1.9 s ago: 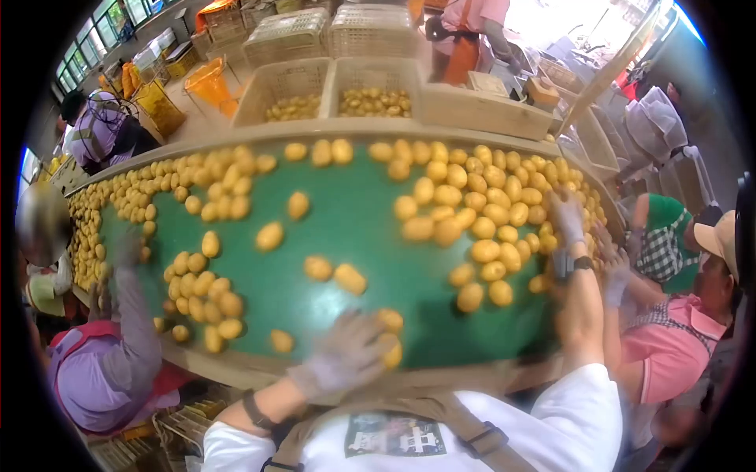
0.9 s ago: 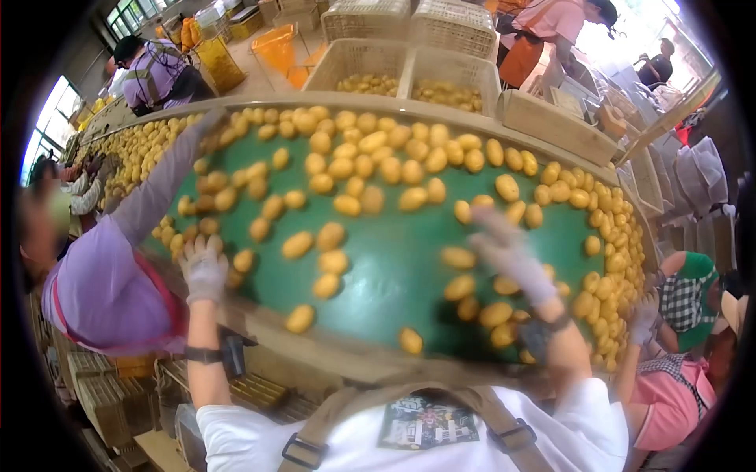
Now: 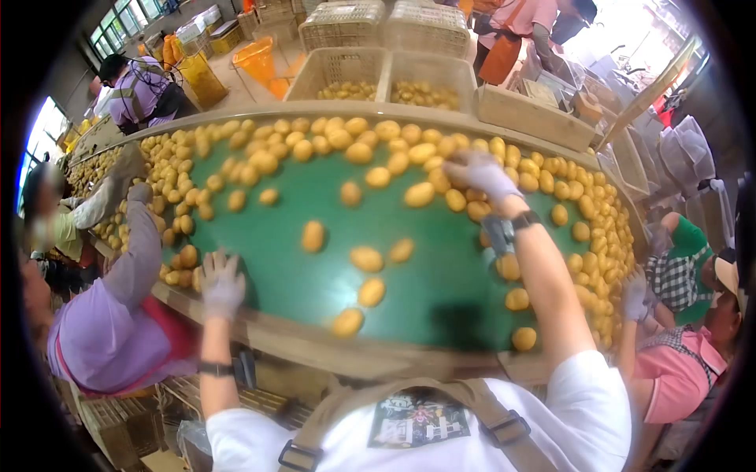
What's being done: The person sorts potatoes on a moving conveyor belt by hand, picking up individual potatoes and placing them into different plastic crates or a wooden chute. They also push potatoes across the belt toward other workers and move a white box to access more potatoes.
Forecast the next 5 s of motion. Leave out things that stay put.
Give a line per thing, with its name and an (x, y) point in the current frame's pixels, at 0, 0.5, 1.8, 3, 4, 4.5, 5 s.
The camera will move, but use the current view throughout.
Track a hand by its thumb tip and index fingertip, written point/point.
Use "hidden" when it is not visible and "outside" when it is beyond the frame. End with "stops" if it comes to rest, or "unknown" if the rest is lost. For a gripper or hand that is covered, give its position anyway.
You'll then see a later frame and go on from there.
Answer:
yellow potato: (456, 172) (518, 204) hidden hidden hidden hidden hidden
left hand: (237, 277)/(234, 257) (301, 288)/(304, 263) (408, 313)/(422, 287) (355, 256)/(363, 227) (408, 349)/(408, 339) (281, 288)/(278, 265) (328, 317)/(329, 292)
right hand: (444, 172)/(453, 162) (505, 210)/(519, 184) (554, 189)/(565, 180) (463, 150)/(459, 135) (392, 252)/(381, 233) (400, 210)/(391, 184) (646, 179)/(655, 168)

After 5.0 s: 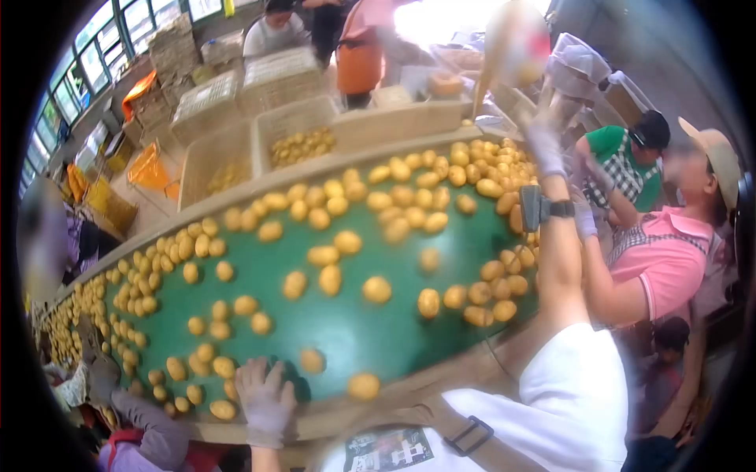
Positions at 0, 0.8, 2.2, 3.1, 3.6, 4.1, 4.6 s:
left hand: (289, 388)/(278, 367) (395, 333)/(406, 310) (331, 383)/(321, 360) (306, 393)/(293, 376) (304, 392)/(291, 379) (300, 392)/(289, 380) (316, 393)/(308, 380)
right hand: (521, 119)/(525, 104) (500, 267)/(514, 244) (290, 374)/(264, 352) (376, 237)/(374, 221) (349, 239)/(344, 227) (273, 265)/(266, 247) (334, 279)/(329, 258)

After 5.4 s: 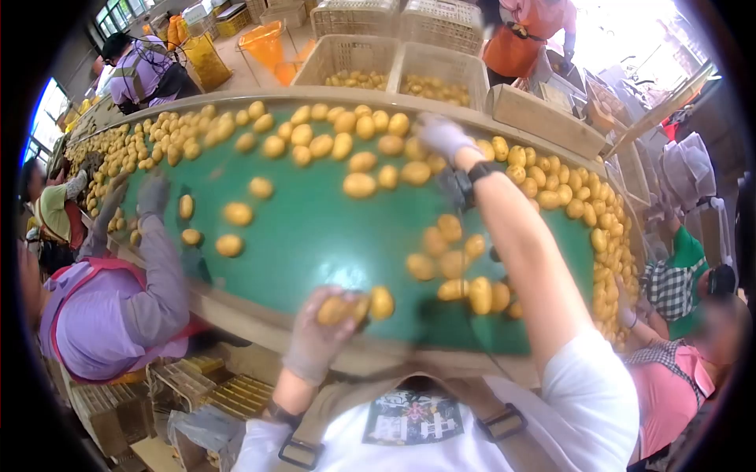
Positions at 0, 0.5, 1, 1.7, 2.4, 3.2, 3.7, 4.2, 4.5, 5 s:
handful of small yellow potatoes: (339, 310) (344, 314) (282, 341) hidden hidden hidden hidden hidden hidden hidden
yellow potato: hidden hidden hidden hidden hidden (454, 226) (287, 254) hidden hidden hidden
left hand: (339, 311)/(332, 284) (341, 294)/(351, 275) (256, 319)/(277, 305) (227, 309)/(240, 299) (284, 284)/(281, 257) (456, 231)/(459, 215) (269, 245)/(307, 221) (230, 334)/(241, 328) (226, 325)/(237, 317) (239, 299)/(223, 287)
right hand: (413, 128)/(415, 116) (437, 160)/(437, 153) (443, 296)/(430, 255) (578, 275)/(587, 267) (513, 199)/(514, 189) (548, 214)/(557, 205) (381, 259)/(375, 226) (558, 292)/(569, 279) (463, 273)/(466, 245) (598, 242)/(601, 237)

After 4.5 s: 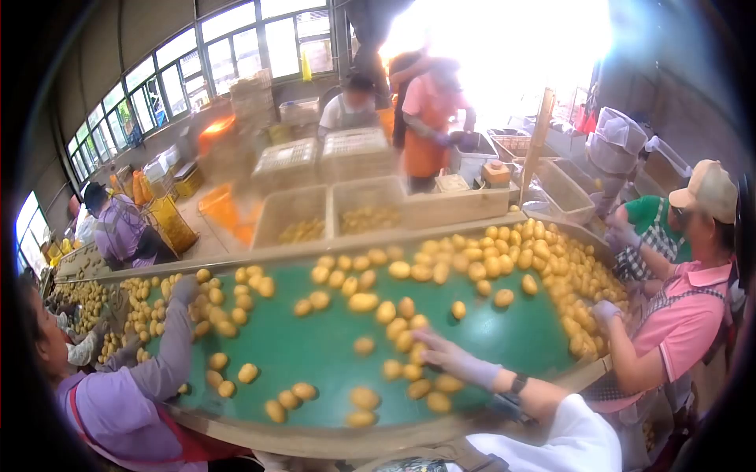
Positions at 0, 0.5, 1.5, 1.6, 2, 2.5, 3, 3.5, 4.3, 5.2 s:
yellow potato: hidden hidden hidden hidden hidden hidden (423, 252) (530, 233) hidden hidden
left hand: (246, 450)/(255, 443) (253, 419)/(237, 413) (265, 424)/(249, 410) (305, 415)/(291, 396) (345, 399)/(348, 387) (266, 404)/(257, 385) (363, 387)/(367, 362) (321, 404)/(315, 384) (408, 409)/(416, 385) (290, 416)/(281, 395)
right hand: (422, 354)/(420, 334) (545, 274)/(547, 268) (351, 367)/(340, 358) (419, 349)/(409, 333) (453, 363)/(453, 344) (376, 271)/(370, 257) (413, 268)/(419, 262) (517, 232)/(526, 214) (420, 276)/(421, 265) (449, 266)/(454, 256)

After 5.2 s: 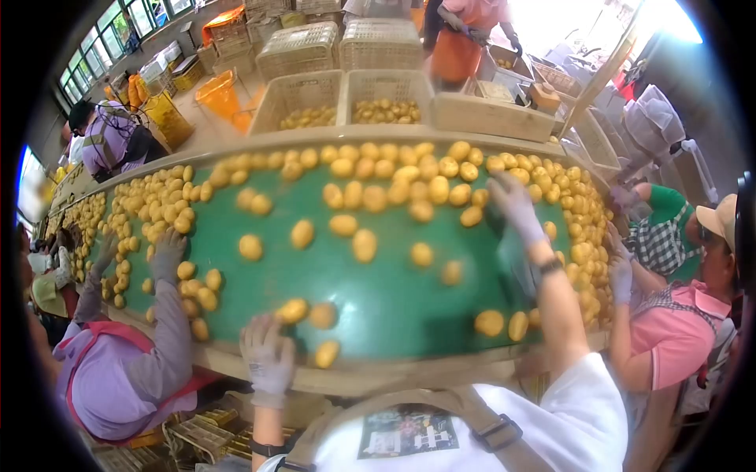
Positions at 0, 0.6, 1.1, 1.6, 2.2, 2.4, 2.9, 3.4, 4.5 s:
large yellow potato: hidden hidden hidden (375, 153) (541, 205) (641, 139) hidden hidden hidden
left hand: (285, 344)/(276, 319) (337, 359)/(335, 330) (366, 345)/(370, 321) (262, 315)/(246, 285) (311, 332)/(303, 301) (339, 325)/(333, 292) (347, 333)/(343, 302) (377, 351)/(389, 331) (366, 343)/(368, 311)
right hand: (486, 187)/(491, 176) (372, 300)/(356, 283) (424, 261)/(412, 229) (366, 173)/(375, 153) (511, 203)/(534, 177) (608, 143)/(620, 133) (456, 239)/(447, 224) (421, 193)/(427, 178) (443, 167)/(450, 152)

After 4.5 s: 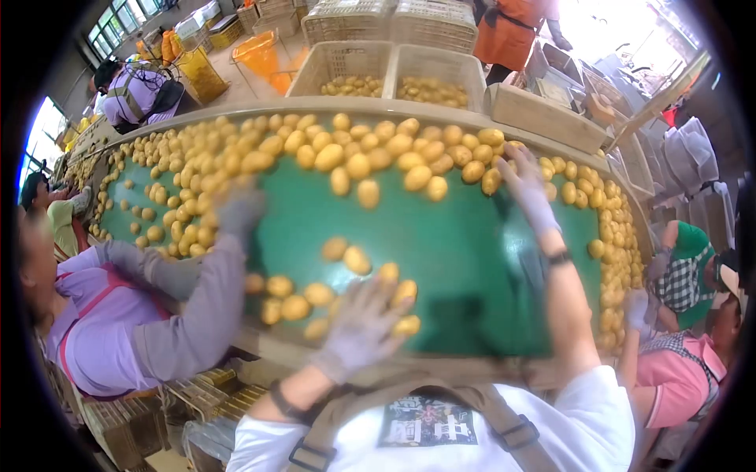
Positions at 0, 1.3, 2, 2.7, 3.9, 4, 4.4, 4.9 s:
large yellow potato: (513, 151) (690, 274) hidden hidden hidden hidden hidden hidden
left hand: (398, 334)/(407, 302) (329, 323)/(329, 295) (347, 339)/(343, 308) (391, 331)/(405, 312) (219, 275)/(218, 265) (247, 281)/(241, 256) (196, 350)/(201, 342) (199, 331)/(207, 318)
right hand: (501, 163)/(508, 148) (672, 252)/(692, 229) (519, 242)/(513, 229) (423, 179)/(438, 160) (499, 223)/(494, 211) (461, 227)/(453, 207) (433, 187)/(434, 161) (518, 243)/(528, 221)

